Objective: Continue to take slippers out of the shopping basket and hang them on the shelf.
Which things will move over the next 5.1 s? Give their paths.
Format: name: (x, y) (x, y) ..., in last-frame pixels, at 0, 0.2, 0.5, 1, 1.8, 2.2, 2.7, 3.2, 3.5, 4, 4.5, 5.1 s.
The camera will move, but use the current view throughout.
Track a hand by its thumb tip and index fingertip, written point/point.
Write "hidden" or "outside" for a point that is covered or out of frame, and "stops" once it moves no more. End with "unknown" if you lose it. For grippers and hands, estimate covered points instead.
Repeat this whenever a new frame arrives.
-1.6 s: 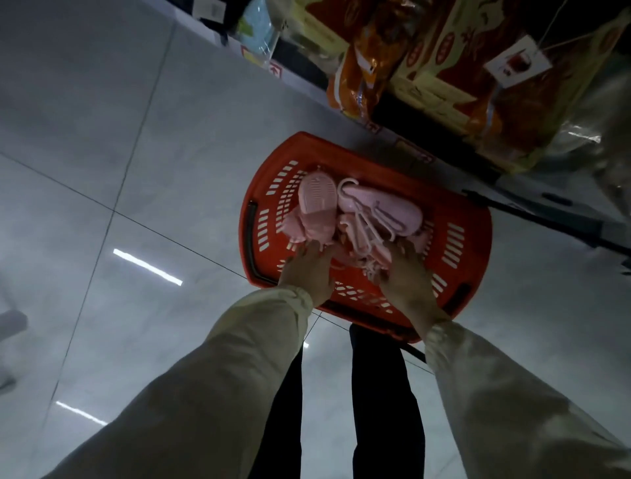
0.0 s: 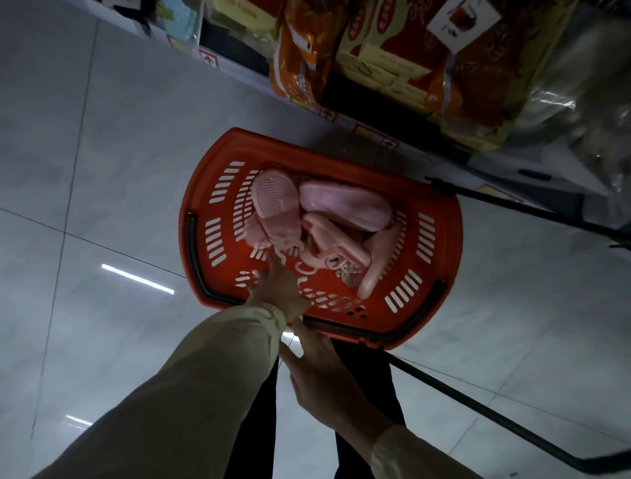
pink slipper with girl and red bow: (335, 240) (335, 240) (335, 240) (336, 243) (337, 244) (399, 292) hidden hidden hidden hidden hidden hidden
pink slipper with girl and red bow: (380, 259) (380, 259) (380, 259) (376, 245) (459, 374) hidden hidden hidden hidden hidden hidden hidden
white plastic slipper hanger: hidden (247, 293) (262, 287) (254, 288) (249, 265) (257, 244) hidden hidden hidden hidden hidden hidden
left hand: (312, 299)/(292, 270) (307, 293)/(295, 261) (309, 300)/(309, 265) (300, 302)/(299, 269) (287, 304)/(284, 237) (287, 402)/(261, 237) unknown
right hand: (300, 367)/(273, 325) (326, 339)/(319, 304) (356, 294)/(350, 264) (359, 282)/(348, 266) (367, 343)/(351, 298) outside/(404, 406) unknown

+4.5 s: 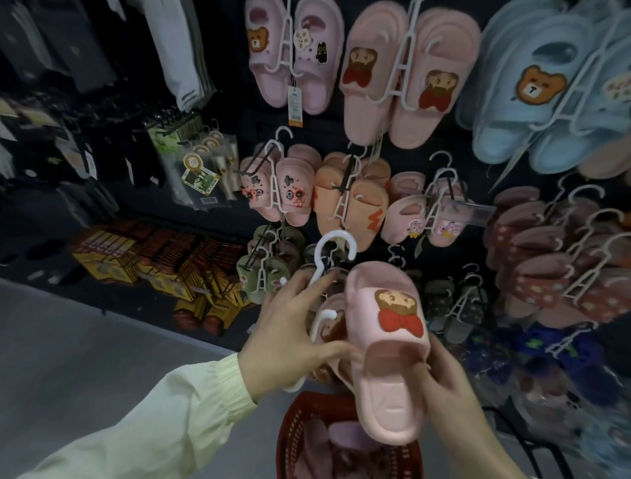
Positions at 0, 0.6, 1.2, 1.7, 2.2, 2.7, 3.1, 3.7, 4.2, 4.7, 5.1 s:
pink slipper with girl and red bow: (387, 351) (396, 344) (377, 332) (384, 331) (377, 371) (391, 423) (403, 359) (368, 319) (360, 338) (363, 341) (359, 343)
pink slipper with girl and red bow: (333, 341) (337, 331) (322, 343) (313, 332) (296, 317) (288, 296) (282, 312) (307, 346) (297, 345) (304, 342) (305, 340)
white plastic slipper hanger: (312, 296) (316, 307) (300, 293) (285, 291) (275, 275) (261, 257) (259, 271) (284, 308) (282, 312) (297, 308) (300, 307)
left hand: (366, 354)/(341, 265) (354, 355)/(343, 275) (326, 326)/(339, 269) (315, 323)/(311, 250) (311, 312)/(301, 240) (278, 295)/(286, 218) (269, 309)/(286, 234) (320, 351)/(321, 261) (324, 345)/(324, 282) (341, 350)/(336, 288) (344, 354)/(340, 303)
right hand: (400, 351)/(393, 327) (421, 374)/(401, 321) (402, 322)/(388, 306) (402, 317)/(390, 306) (389, 358)/(376, 334) (393, 428)/(377, 374) (411, 360)/(410, 322) (384, 338)/(392, 297) (359, 370)/(373, 311) (357, 285)/(368, 261) (355, 279)/(357, 267)

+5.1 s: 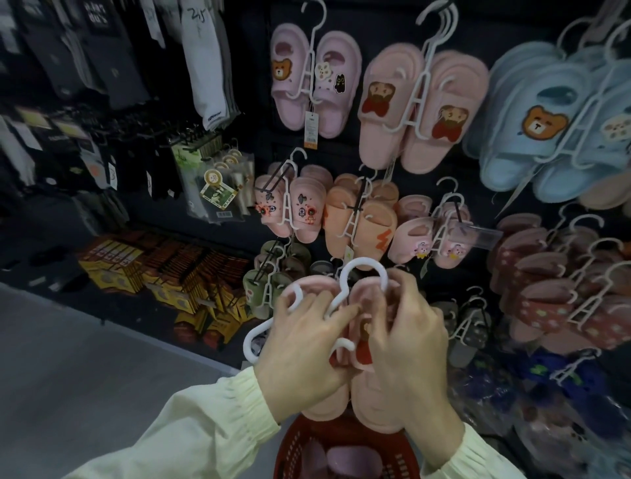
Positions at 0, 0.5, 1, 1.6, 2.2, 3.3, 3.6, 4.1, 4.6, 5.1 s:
pink slipper with girl and red bow: (375, 351) (383, 376) (382, 390) (372, 380) (372, 384) (358, 369) (350, 361) (345, 364) (346, 366) (352, 363)
pink slipper with girl and red bow: (320, 348) (324, 367) (323, 390) (318, 362) (295, 357) (286, 383) (280, 376) (275, 379) (277, 382) (287, 384)
white plastic slipper hanger: (320, 314) (324, 338) (308, 370) (308, 370) (345, 399) (383, 386) (391, 385) (380, 401) (343, 398) (326, 414)
left hand: (363, 360)/(358, 311) (373, 378)/(367, 317) (361, 364)/(359, 342) (352, 358)/(349, 305) (338, 358)/(337, 315) (331, 342)/(331, 344) (327, 334)/(326, 336) (323, 336)/(322, 338) (315, 335)/(330, 325) (316, 339)/(340, 316)
right hand: (376, 288)/(377, 276) (375, 284)/(373, 293) (360, 307)/(357, 323) (364, 307)/(356, 323) (376, 312)/(369, 337) (397, 311)/(374, 325) (380, 330)/(392, 362) (366, 319)/(364, 360) (349, 328)/(329, 316) (342, 323)/(338, 325)

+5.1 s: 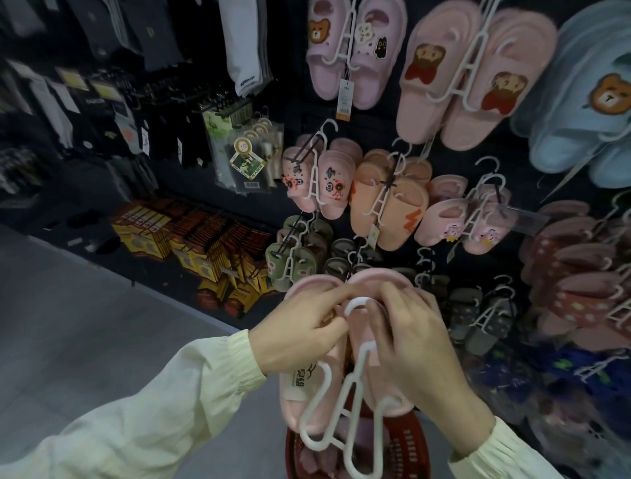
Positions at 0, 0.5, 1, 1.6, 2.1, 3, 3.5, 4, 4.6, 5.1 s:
pink slipper with girl and red bow: (380, 341) (400, 335) (406, 322) (406, 332) (400, 343) (485, 292) (532, 184) (541, 101) (520, 100) (515, 93)
pink slipper with girl and red bow: (313, 356) (326, 356) (332, 368) (332, 339) (322, 303) (416, 245) (462, 143) (468, 78) (445, 79) (442, 77)
white plastic slipper hanger: (352, 387) (365, 376) (380, 359) (382, 341) (371, 295) (456, 243) (493, 141) (498, 60) (485, 54) (479, 53)
left hand: (344, 315)/(369, 294) (344, 326)/(365, 294) (374, 438)/(385, 299) (350, 407)/(377, 306) (353, 364)/(364, 265) (431, 306)/(439, 239) (463, 214)/(475, 130) (475, 138)/(496, 52) (449, 128)/(479, 49) (456, 115)/(466, 41)
right hand: (373, 301)/(367, 303) (397, 291)/(394, 297) (405, 268)/(397, 273) (420, 261)/(406, 269) (401, 295)/(394, 287) (452, 328)/(466, 262) (482, 231)/(508, 161) (480, 151)/(521, 73) (476, 133)/(508, 61) (476, 123)/(500, 63)

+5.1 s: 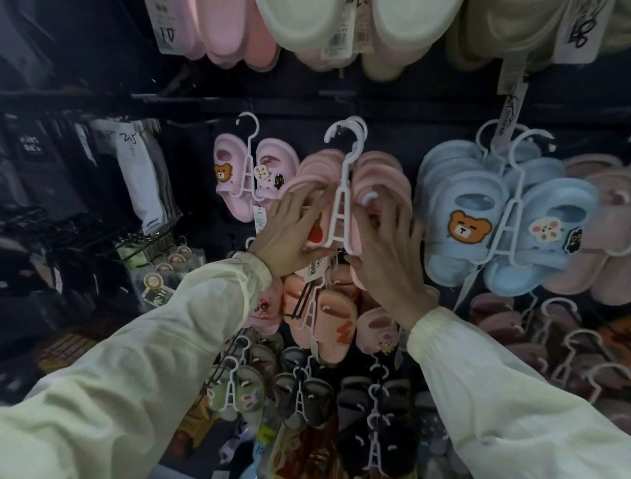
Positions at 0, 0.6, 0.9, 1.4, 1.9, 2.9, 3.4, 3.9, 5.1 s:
left hand: (336, 250)/(328, 189) (334, 241)/(323, 194) (329, 248)/(319, 202) (332, 280)/(315, 230) (332, 387)/(313, 325) outside outside outside outside
right hand: (355, 257)/(359, 206) (345, 251)/(358, 201) (337, 264)/(357, 214) (344, 308)/(364, 252) (328, 408)/(342, 343) outside outside outside outside

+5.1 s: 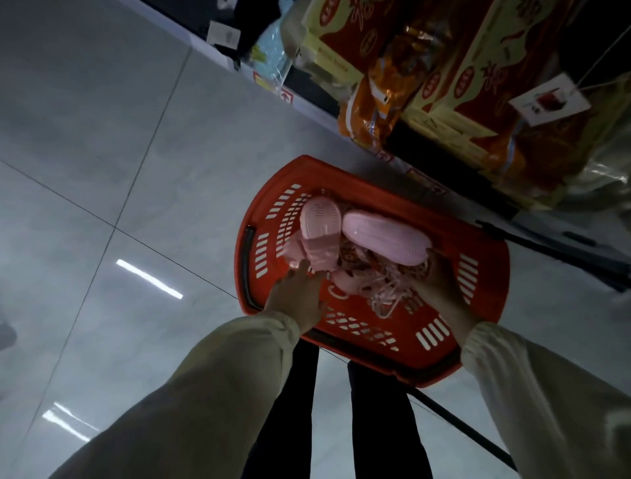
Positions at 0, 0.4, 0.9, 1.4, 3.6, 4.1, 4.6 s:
lilac slipper with cartoon charms: (386, 237) (386, 239) (363, 245) (357, 241) hidden hidden (321, 289)
lilac slipper with cartoon charms: hidden hidden hidden hidden (324, 268) (344, 252) (365, 235)
left hand: (327, 301)/(326, 269) (340, 286)/(334, 264) (345, 289)/(336, 265) (341, 305)/(339, 269) unknown
right hand: (396, 275)/(425, 248) (403, 263)/(425, 248) (372, 274)/(383, 257) (352, 267)/(369, 232) (335, 276)/(353, 239) unknown

